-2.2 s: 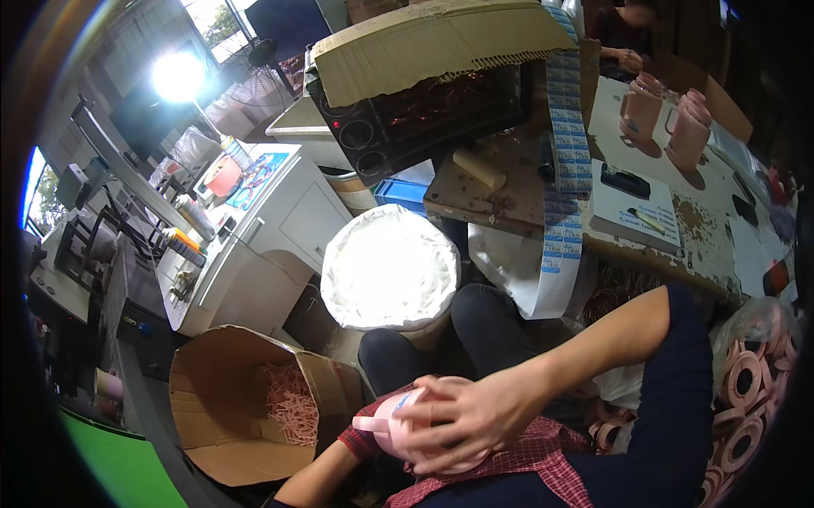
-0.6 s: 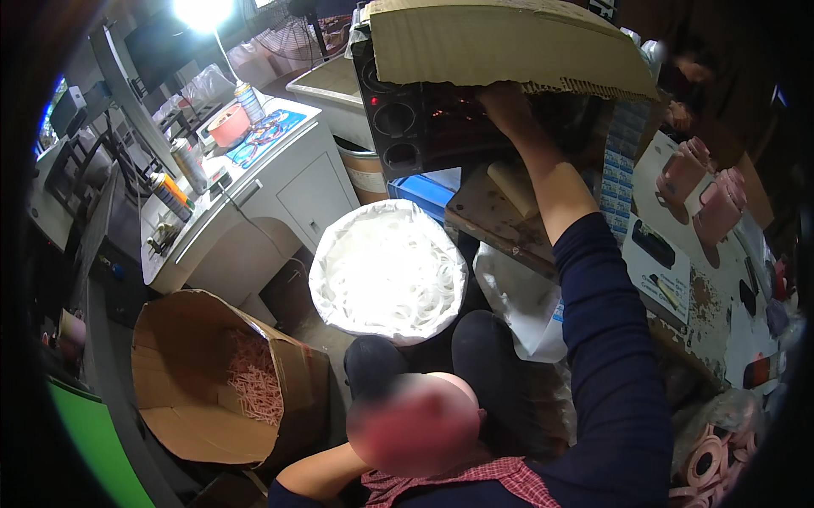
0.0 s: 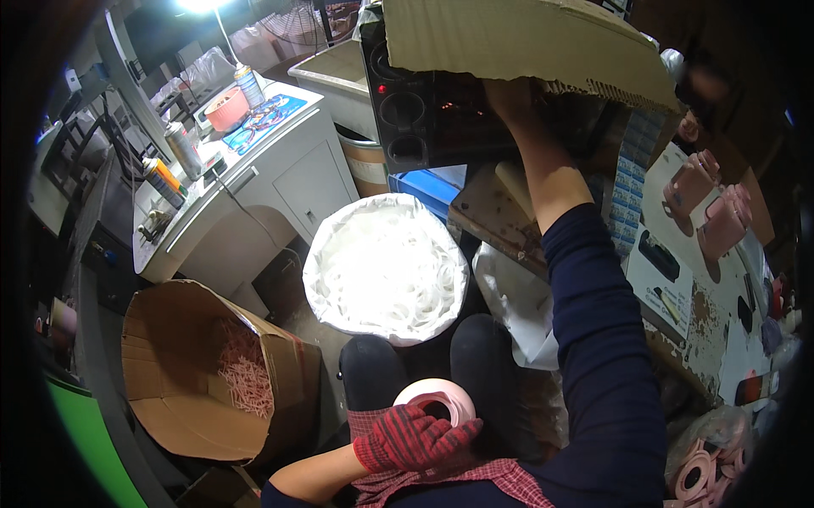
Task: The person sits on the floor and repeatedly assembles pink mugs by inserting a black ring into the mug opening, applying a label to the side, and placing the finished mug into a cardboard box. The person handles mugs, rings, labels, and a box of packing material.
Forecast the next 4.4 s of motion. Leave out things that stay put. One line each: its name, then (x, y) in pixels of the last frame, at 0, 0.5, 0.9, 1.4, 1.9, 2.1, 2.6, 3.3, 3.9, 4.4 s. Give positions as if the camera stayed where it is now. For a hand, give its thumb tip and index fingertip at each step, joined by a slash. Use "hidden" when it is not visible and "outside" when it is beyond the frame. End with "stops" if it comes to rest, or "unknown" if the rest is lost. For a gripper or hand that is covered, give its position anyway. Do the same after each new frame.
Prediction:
pink plastic mug: (435, 409) (433, 416) (435, 428) (430, 432) (412, 489) (418, 483) (419, 482) (420, 479) (433, 487) (504, 436)
thin copper ring: hidden hidden hidden (466, 149) (432, 414) (431, 412) (445, 423) (442, 431) (445, 475) hidden
left hand: (445, 437)/(474, 422) (445, 437)/(473, 424) (446, 444)/(472, 429) (439, 432)/(449, 413) (399, 426)/(399, 369) (409, 433)/(401, 373) (422, 448)/(418, 400) (441, 465)/(412, 413) (453, 462)/(452, 454) (309, 385)/(351, 376)
right hand: (478, 66)/(484, 54) (485, 86)/(485, 85) (486, 89)/(485, 83) (491, 158)/(485, 152) (462, 448)/(467, 397) (440, 448)/(439, 375) (455, 460)/(444, 381) (467, 442)/(475, 393) (470, 462)/(474, 435) (499, 406)/(531, 344)

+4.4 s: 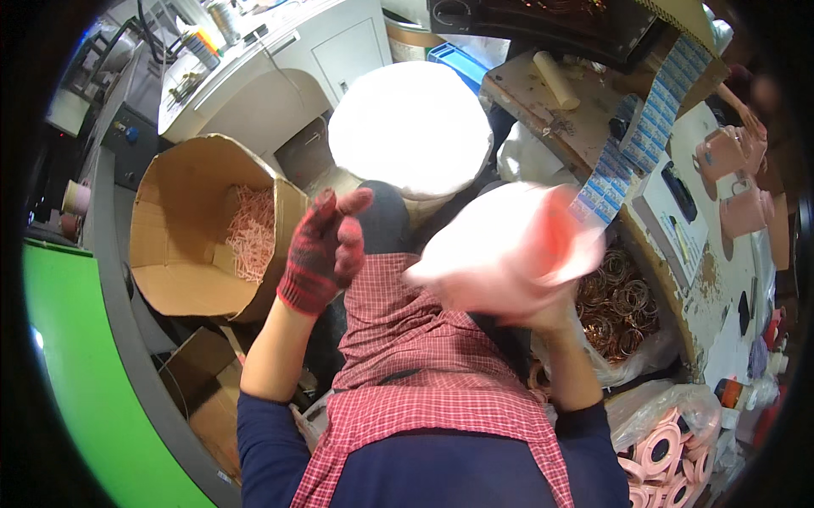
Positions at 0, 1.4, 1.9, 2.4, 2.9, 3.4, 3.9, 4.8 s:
pink plastic mug: (509, 251) hidden hidden (733, 199) stops
pink plastic mug: hidden (320, 487) (334, 297) (395, 252) (352, 314) (337, 323) (181, 231) (374, 256)
left hand: (315, 203)/(359, 200) (307, 476)/(304, 478) (295, 343)/(275, 312) (360, 286)/(363, 256) (321, 269)/(319, 247) (280, 290)/(288, 279) (184, 256)/(167, 226) (453, 299)/(455, 243)
right hand: (501, 276)/(543, 214) (380, 267)/(377, 267) (430, 282)/(378, 256) (489, 233)/(440, 180) (343, 317)/(343, 253) (395, 155)/(392, 133) (448, 139)/(464, 134) (441, 291)/(432, 281)

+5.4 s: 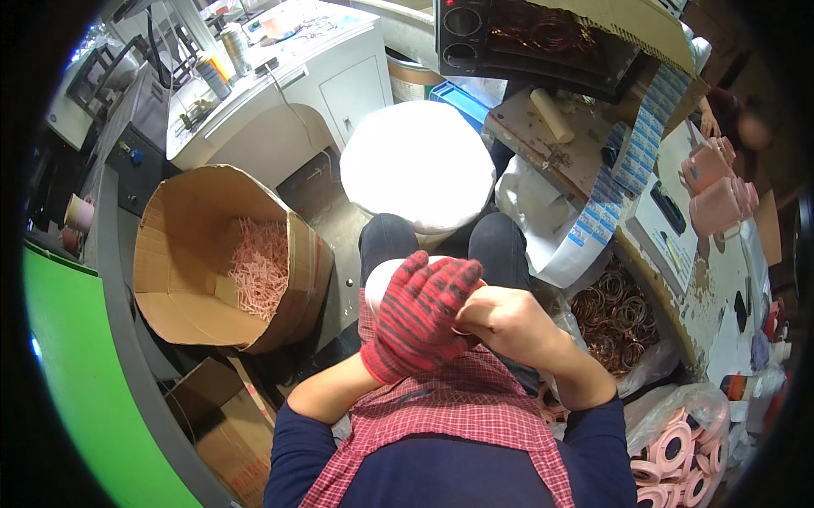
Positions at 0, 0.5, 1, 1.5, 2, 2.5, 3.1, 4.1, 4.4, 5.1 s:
pink plastic mug: (392, 282) (456, 325) (445, 322) (435, 319) (431, 321) (435, 321) (447, 312) stops
clear logo sticker: hidden hidden hidden hidden hidden (676, 260) (494, 291) (448, 295) stops
left hand: (469, 329)/(478, 262) (440, 280)/(444, 271) (431, 260)/(436, 255) (425, 253)/(418, 257) (415, 253)/(409, 262) (421, 253)/(414, 261) (435, 300)/(414, 260) (422, 294)/(413, 266) (423, 287)/(415, 259) (409, 280)/(408, 254)
right hand: (466, 331)/(467, 325) (528, 324)/(522, 313) (681, 253)/(687, 255) (681, 264)/(686, 272) (682, 267)/(688, 281) (681, 266)/(686, 279) (510, 281)/(518, 285) (466, 290)/(477, 296) (466, 291)/(477, 297) (537, 266)/(550, 253)

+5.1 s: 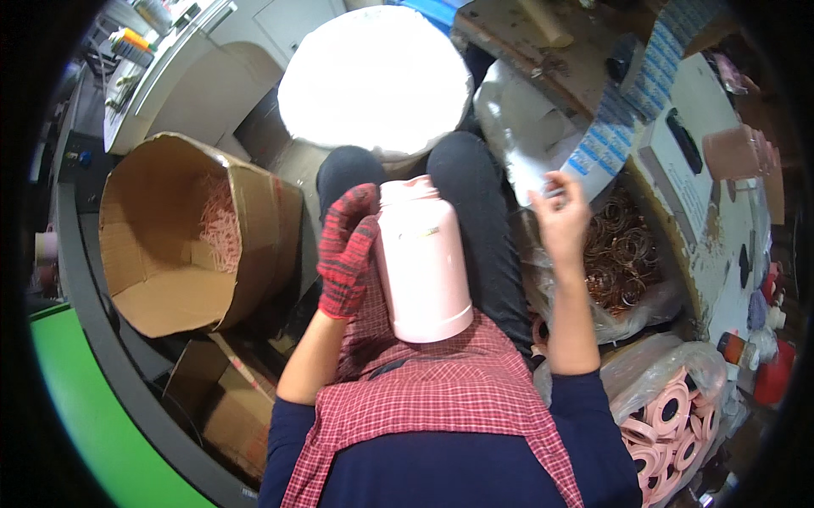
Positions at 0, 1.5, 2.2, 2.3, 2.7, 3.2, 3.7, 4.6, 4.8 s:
pink plastic mug: (422, 263) (422, 247) (420, 243) (421, 244) (402, 244) (377, 273) (373, 228) (387, 218) (384, 214)
blue and white label: (555, 192) (461, 287) (440, 286) (437, 289) (404, 282) (388, 313) (349, 248) (416, 222) (403, 211)
pink base cap with black center: hidden hidden hidden hidden hidden hidden (537, 303) (483, 215) (482, 219)
left hand: (370, 225)/(365, 193) (372, 254)/(370, 222) (433, 292)/(390, 238) (428, 296)/(385, 238) (344, 193)/(338, 156) (343, 204)/(349, 177) (291, 177)/(314, 150) (291, 214)/(291, 188) (288, 210)/(297, 188)
right hand: (529, 195)/(545, 180) (467, 292)/(470, 276) (440, 295)/(448, 269) (442, 282)/(461, 242) (542, 277)/(541, 269) (490, 309)/(494, 301) (541, 311)/(553, 296) (466, 278)/(484, 154) (461, 282)/(478, 152)

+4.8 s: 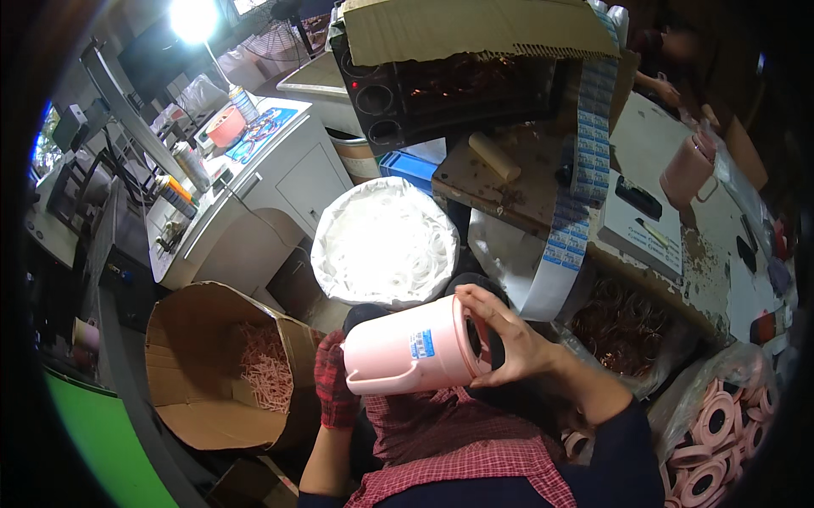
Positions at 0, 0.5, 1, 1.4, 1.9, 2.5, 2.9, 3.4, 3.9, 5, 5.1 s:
pink plastic mug: (407, 348) (410, 327) (431, 335) (422, 341) (432, 358) (447, 366) (446, 374) (449, 406) (492, 402) (658, 98) (658, 98)
thin copper ring: hidden hidden hidden (447, 95) (425, 335) (447, 355) (448, 371) (455, 415) hidden hidden hidden
blue and white label: (421, 344) (456, 339) hidden hidden hidden hidden hidden hidden hidden hidden hidden
pink base cap with black center: (474, 337) (480, 319) hidden hidden hidden hidden hidden hidden hidden hidden hidden
left hand: (332, 352)/(337, 336) (342, 344)/(325, 329) (449, 390)/(462, 368) (434, 370)/(438, 348) (431, 364)/(398, 315) (451, 390)/(429, 328) (448, 403)/(419, 360) (433, 402)/(442, 391) (397, 368)/(407, 359) (357, 352)/(360, 343) (354, 353)/(357, 345)
right hand: (471, 385)/(460, 292) (478, 303)/(449, 292) (444, 70)/(442, 59) (458, 100)/(454, 90) (451, 327)/(435, 304) (471, 371)/(439, 325) (478, 379)/(470, 328) (473, 392)/(471, 378) (452, 421)/(467, 356) (622, 162)/(634, 137) (607, 169)/(617, 143)

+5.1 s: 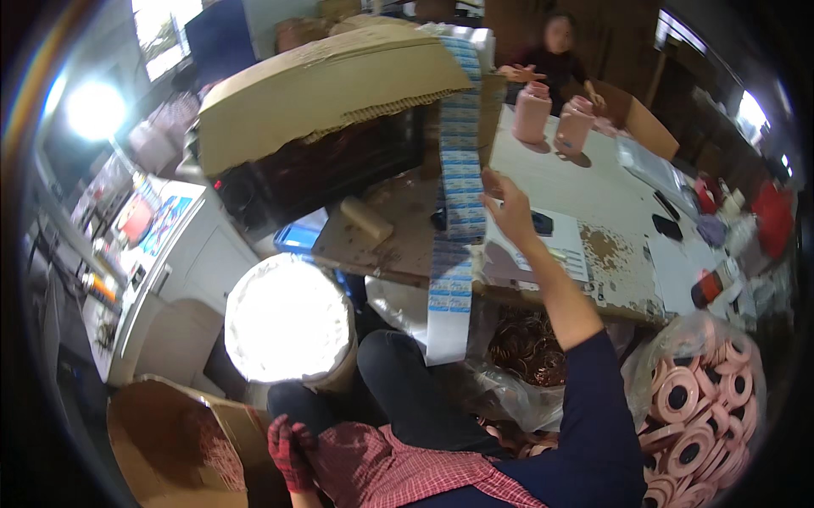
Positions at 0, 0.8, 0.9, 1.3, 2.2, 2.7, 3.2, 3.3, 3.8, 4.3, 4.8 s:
pink plastic mug: hidden hidden hidden hidden outside outside (270, 494) (267, 498) (161, 462) (238, 479) (258, 468)
white silicone ring: hidden hidden hidden hidden hidden hidden hidden hidden (324, 307) (328, 426) hidden
left hand: (284, 427)/(286, 419) outside outside outside outside/(234, 506) (298, 482)/(292, 467) (274, 485)/(276, 473) (250, 490)/(248, 476) (182, 478)/(154, 460) (343, 463)/(273, 428) (365, 458)/(321, 424)
right hand: (487, 200)/(493, 171) (366, 335)/(370, 315) (366, 332)/(371, 313) (367, 323)/(374, 303) (353, 405)/(341, 374) (325, 456)/(293, 447) (304, 403)/(302, 395) (321, 342)/(314, 334) (323, 317)/(329, 308) (344, 440)/(306, 433) (352, 465)/(342, 460)

